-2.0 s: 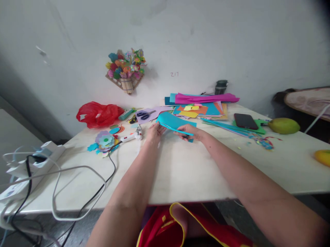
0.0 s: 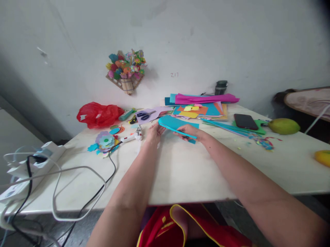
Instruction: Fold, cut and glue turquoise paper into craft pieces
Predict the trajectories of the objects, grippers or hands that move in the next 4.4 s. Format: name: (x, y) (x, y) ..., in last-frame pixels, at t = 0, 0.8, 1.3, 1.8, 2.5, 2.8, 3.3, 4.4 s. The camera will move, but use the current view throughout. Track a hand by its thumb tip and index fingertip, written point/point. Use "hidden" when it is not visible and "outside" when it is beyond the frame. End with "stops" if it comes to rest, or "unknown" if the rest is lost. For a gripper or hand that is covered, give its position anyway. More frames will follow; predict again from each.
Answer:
turquoise paper sheet: (176, 123) (179, 124) (180, 121) (180, 121) (180, 122) (181, 123) (185, 121) (186, 121)
left hand: (159, 123)/(160, 122) (158, 122)/(159, 123) (163, 123)/(162, 124) (164, 124)/(163, 124) (164, 124)/(164, 125) (167, 125)/(165, 127) (169, 126)/(166, 128) (169, 127)/(167, 128)

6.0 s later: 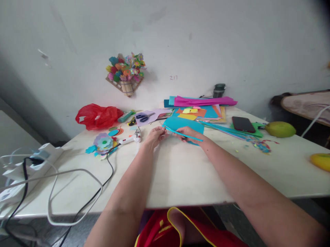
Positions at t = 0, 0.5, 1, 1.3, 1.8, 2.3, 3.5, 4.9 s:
turquoise paper sheet: (184, 124) (184, 124) (186, 132) stops
black-handled scissors: (182, 138) (181, 138) (180, 136) (179, 132) (182, 137) stops
narrow turquoise paper strip: (183, 135) (183, 135) (181, 134) (173, 130) (174, 133) (178, 137) (170, 125) hidden
left hand: (166, 129)/(164, 130) (165, 128)/(164, 130) (162, 128)/(162, 128) (154, 126)/(154, 126) (158, 126)/(156, 127) (165, 125)/(163, 128) (155, 125)/(156, 126) (161, 124)/(163, 129)
right hand: (174, 135)/(177, 137) (175, 134)/(175, 137) (173, 135)/(173, 135) (174, 133)/(175, 132) (181, 135)/(180, 135) (170, 135)/(173, 137) (179, 123)/(179, 125) unknown

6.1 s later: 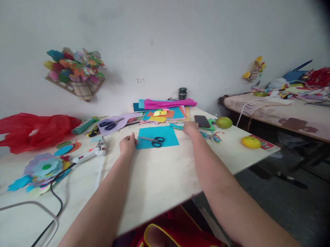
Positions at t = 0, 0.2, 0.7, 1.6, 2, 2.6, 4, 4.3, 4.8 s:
turquoise paper sheet: (157, 137) (157, 137) (157, 137) (157, 137) (157, 137) (157, 137) (157, 136) (151, 138) (145, 134)
black-handled scissors: (153, 141) (153, 141) (153, 141) (153, 141) (153, 141) (153, 141) (157, 146) (172, 131) (175, 133)
left hand: (134, 133)/(136, 140) (134, 133)/(137, 140) (134, 134)/(136, 140) (135, 133)/(137, 140) (135, 133)/(137, 140) (133, 133)/(135, 139) (140, 142)/(136, 137) (134, 141)/(133, 139) (127, 138)/(126, 137)
right hand: (185, 128)/(185, 126) (185, 128)/(185, 126) (186, 125)/(184, 125) (183, 127)/(183, 126) (182, 127)/(183, 126) (187, 127)/(188, 125) (153, 142)/(150, 137) (163, 130)/(159, 127) (154, 136)/(155, 130)

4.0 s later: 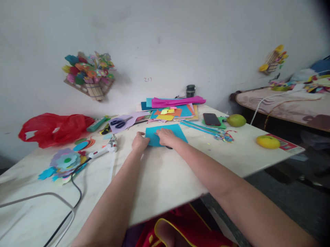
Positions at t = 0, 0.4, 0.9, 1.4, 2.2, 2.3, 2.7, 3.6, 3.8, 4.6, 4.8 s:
turquoise paper sheet: (165, 134) (159, 136) (153, 132) (152, 132) stops
black-handled scissors: (165, 143) (179, 129) (183, 131) stops
left hand: (148, 140)/(144, 135) (142, 139)/(142, 136) (136, 136)/(135, 135) (124, 128)/(126, 131) (153, 139)/(151, 141) (154, 141)/(151, 141) (153, 142)/(152, 142) (152, 141)/(150, 142) (152, 141)/(150, 142) (152, 140)/(151, 132) (154, 139)/(153, 132)
right hand: (161, 140)/(157, 135) (170, 128)/(167, 125) (162, 134)/(162, 128) (161, 134)/(165, 137) (161, 139)/(159, 138) (161, 139)/(160, 138) (162, 140)/(162, 140) (157, 140)/(159, 141) stops

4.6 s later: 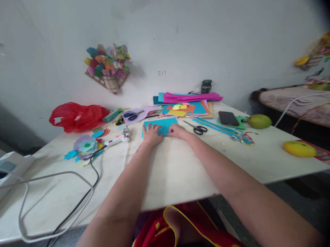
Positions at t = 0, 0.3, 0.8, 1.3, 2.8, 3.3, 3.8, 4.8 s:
left hand: (163, 134)/(162, 127) (165, 134)/(164, 126) (165, 134)/(162, 128) (167, 133)/(162, 125) (170, 133)/(170, 128) (178, 139)/(181, 134) (180, 139)/(181, 133) (147, 134)/(148, 134)
right hand: (166, 135)/(170, 135) (167, 135)/(170, 136) (172, 135)/(174, 135) (172, 136)/(177, 133) unknown

